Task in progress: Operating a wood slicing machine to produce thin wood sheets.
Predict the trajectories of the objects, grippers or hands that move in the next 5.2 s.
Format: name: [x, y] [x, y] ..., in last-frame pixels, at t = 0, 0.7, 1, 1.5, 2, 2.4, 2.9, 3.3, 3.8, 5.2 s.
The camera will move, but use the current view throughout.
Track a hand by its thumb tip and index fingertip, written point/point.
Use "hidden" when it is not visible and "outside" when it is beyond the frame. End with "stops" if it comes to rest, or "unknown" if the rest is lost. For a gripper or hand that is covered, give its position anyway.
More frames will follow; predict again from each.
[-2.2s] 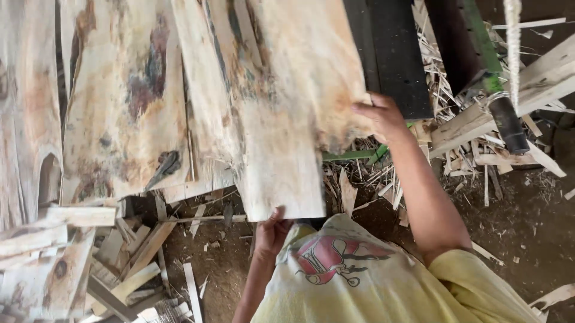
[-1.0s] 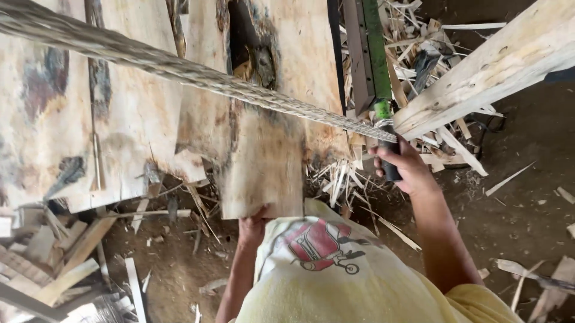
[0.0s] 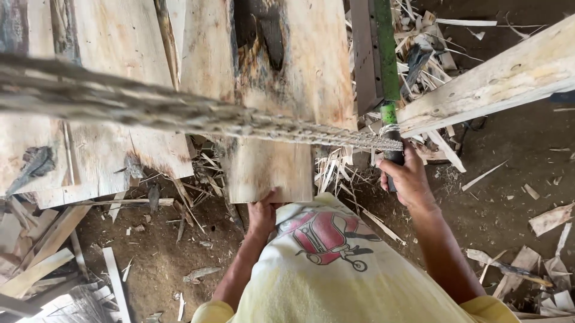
wide wood veneer sheet with a dark-edged hole: [268, 90] [273, 100] [270, 104] [274, 106] [271, 103] [265, 104] [266, 110] [277, 97] [271, 83] [273, 74]
green cutter blade lever with black handle: [385, 83] [387, 85] [371, 89] [362, 93] [377, 93] [385, 99] [394, 83] [396, 80] [401, 73] [389, 77]
left hand: [272, 201]/[281, 189] [275, 189]/[271, 182] [267, 195]/[279, 187] [283, 191]/[287, 181] [274, 187]/[275, 180] [265, 191]/[260, 181] [273, 219]/[278, 208] [283, 199]/[286, 194] [285, 184]/[273, 168] [287, 177]/[280, 166]
right hand: [379, 162]/[387, 138] [380, 166]/[390, 146] [368, 168]/[381, 149] [362, 166]/[372, 156] [373, 165]/[382, 147] [381, 156]/[381, 144] [381, 163]/[388, 140] [381, 162]/[388, 137] [375, 166]/[388, 136] [368, 167]/[385, 138]

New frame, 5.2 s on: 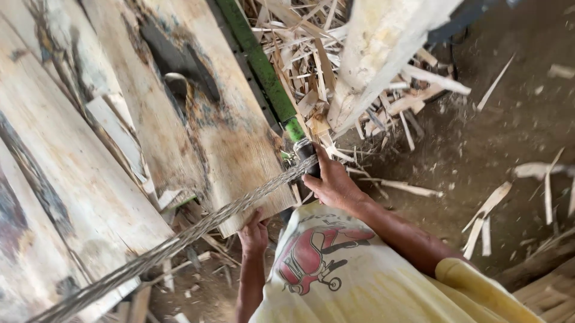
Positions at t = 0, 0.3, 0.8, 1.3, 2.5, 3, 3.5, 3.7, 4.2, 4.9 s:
wide wood veneer sheet with a dark-edged hole: [207, 124] [227, 128] [246, 129] [237, 137] [220, 129] [225, 120] stops
green cutter blade lever with black handle: [274, 94] [271, 95] [286, 105] [286, 108] [279, 89] stops
narrow wood veneer strip: hidden hidden hidden hidden hidden hidden [304, 63] [291, 40] [204, 80] [113, 189]
left hand: [259, 212]/[250, 203] [266, 212]/[265, 205] [297, 209]/[295, 202] [275, 207]/[286, 200] [238, 215]/[236, 218] [234, 210]/[221, 209] [230, 205]/[212, 203] [239, 186]/[222, 179] [192, 135]/[205, 117] [154, 228]/[148, 226]
right hand: [304, 182]/[309, 146] [308, 177]/[311, 149] [320, 174]/[324, 154] [319, 171]/[322, 147] [343, 132]/[336, 128] [307, 111]/[305, 108] [329, 114]/[333, 113] [337, 108]/[342, 111] [226, 127]/[230, 126] [326, 111]/[323, 109]

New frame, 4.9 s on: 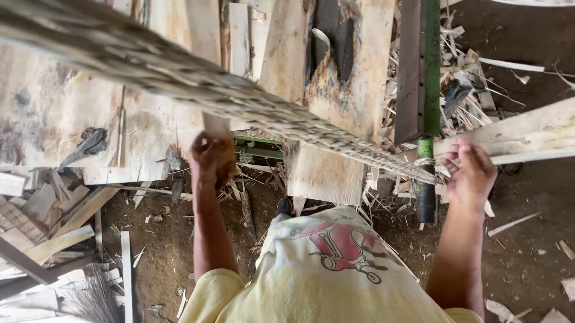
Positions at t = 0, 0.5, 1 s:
wide wood veneer sheet with a dark-edged hole: [328, 97] [323, 101] [323, 109]
green cutter blade lever with black handle: [425, 108] [426, 114] [439, 106]
narrow wood veneer strip: [209, 81] [195, 68] [195, 68]
left hand: [217, 139]/[210, 134] [295, 174]/[294, 176] [301, 186]/[302, 197]
right hand: [460, 145]/[456, 141] [413, 192]/[418, 171] [421, 188]/[426, 168]

